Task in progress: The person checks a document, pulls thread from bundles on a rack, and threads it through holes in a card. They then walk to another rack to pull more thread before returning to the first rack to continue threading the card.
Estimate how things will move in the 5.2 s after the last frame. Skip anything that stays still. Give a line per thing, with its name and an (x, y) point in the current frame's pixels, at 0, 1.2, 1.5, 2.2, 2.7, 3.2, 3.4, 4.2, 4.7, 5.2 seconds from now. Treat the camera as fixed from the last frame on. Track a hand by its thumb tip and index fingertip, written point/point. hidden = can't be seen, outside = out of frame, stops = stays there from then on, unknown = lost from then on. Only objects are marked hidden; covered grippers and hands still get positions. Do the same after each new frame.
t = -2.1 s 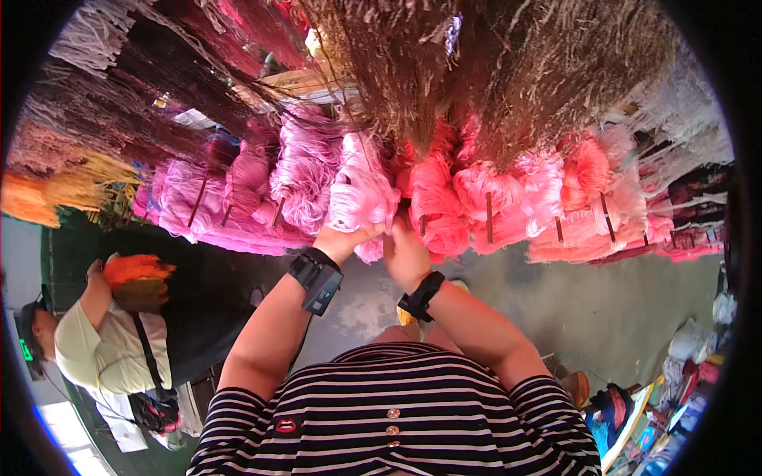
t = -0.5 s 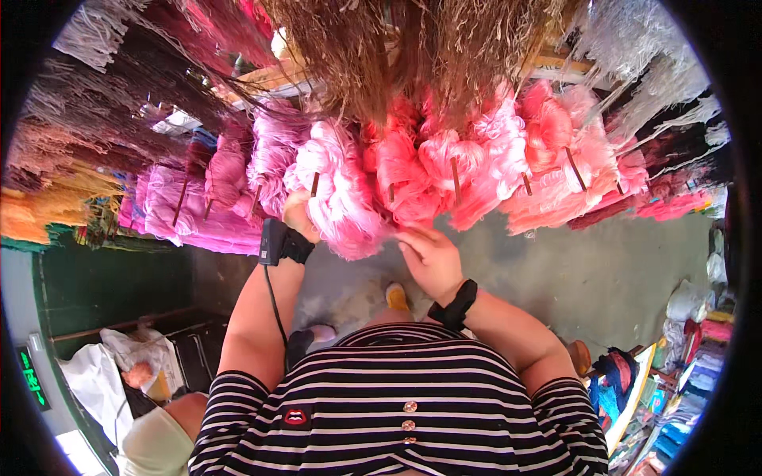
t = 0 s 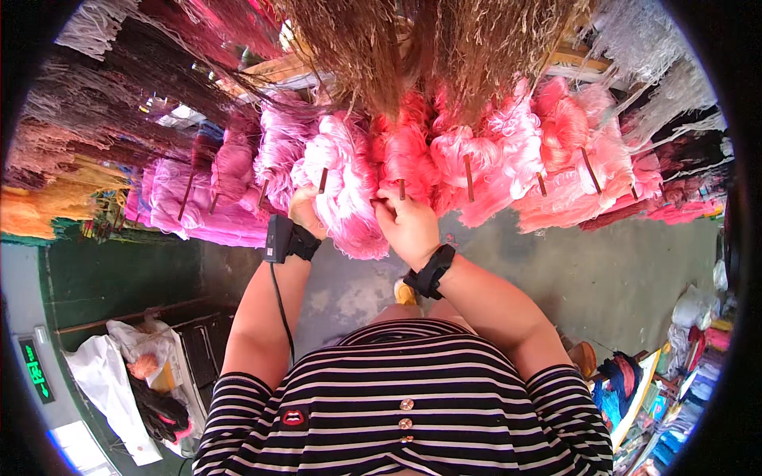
light pink thread strand: hidden hidden hidden (383, 210) (392, 312) (400, 403) (435, 410) (632, 400) (700, 361) (715, 331)
light pink thread bundle: (342, 188) (349, 185) (353, 185) (353, 185) (353, 187) (367, 179) (367, 179) hidden hidden hidden
left hand: (319, 187)/(344, 164) (324, 182)/(351, 168) (320, 181)/(350, 176) (336, 176)/(361, 175) (339, 181)/(360, 179) (356, 197)/(359, 179) (388, 279)/(395, 280) (636, 396)/(630, 398) (710, 341)/(705, 341) unknown
right hand: (381, 204)/(380, 193) (403, 210)/(402, 207) (390, 218)/(393, 213) (392, 224)/(391, 223) (390, 387)/(394, 384) outside outside (635, 412)/(636, 408) (687, 389)/(686, 389) (706, 346)/(705, 347)

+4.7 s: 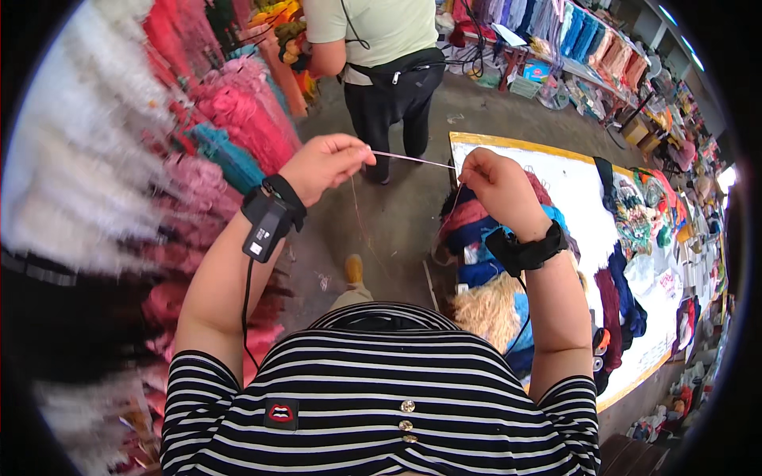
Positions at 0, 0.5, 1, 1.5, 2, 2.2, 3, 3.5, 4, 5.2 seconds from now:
light pink thread strand: (412, 158) (406, 63) (433, 19) (462, 9) (522, 17) (540, 18) (584, 37) (572, 30) (553, 20) (544, 17)
left hand: (367, 149)/(371, 162) (390, 37)/(395, 45) (432, 17)/(433, 22) (459, 6)/(460, 10) (521, 18)/(520, 21) (535, 21)/(537, 25) (557, 26)/(558, 29) (549, 27)/(549, 29) (554, 20)/(552, 20) (544, 21)/(544, 23)
right hand: (469, 174)/(469, 172) (428, 79)/(431, 80) (432, 18)/(431, 16) (465, 10)/(465, 13) (525, 14)/(525, 15) (548, 13)/(546, 14) (629, 50)/(627, 50) (602, 29)/(602, 30) (555, 20)/(554, 20) (544, 11)/(545, 13)

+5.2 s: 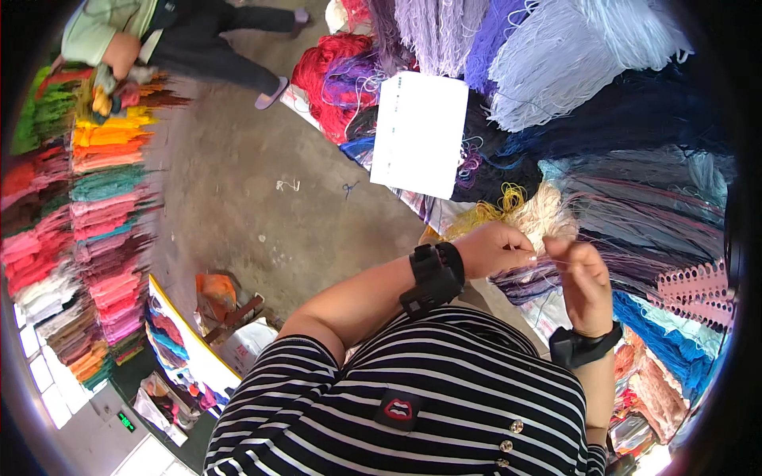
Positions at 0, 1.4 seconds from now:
light pink thread strand: (548, 258) (718, 255)
left hand: (529, 260)/(530, 261) (712, 255)/(717, 246)
right hand: (578, 261)/(570, 266) (708, 307)/(708, 291)

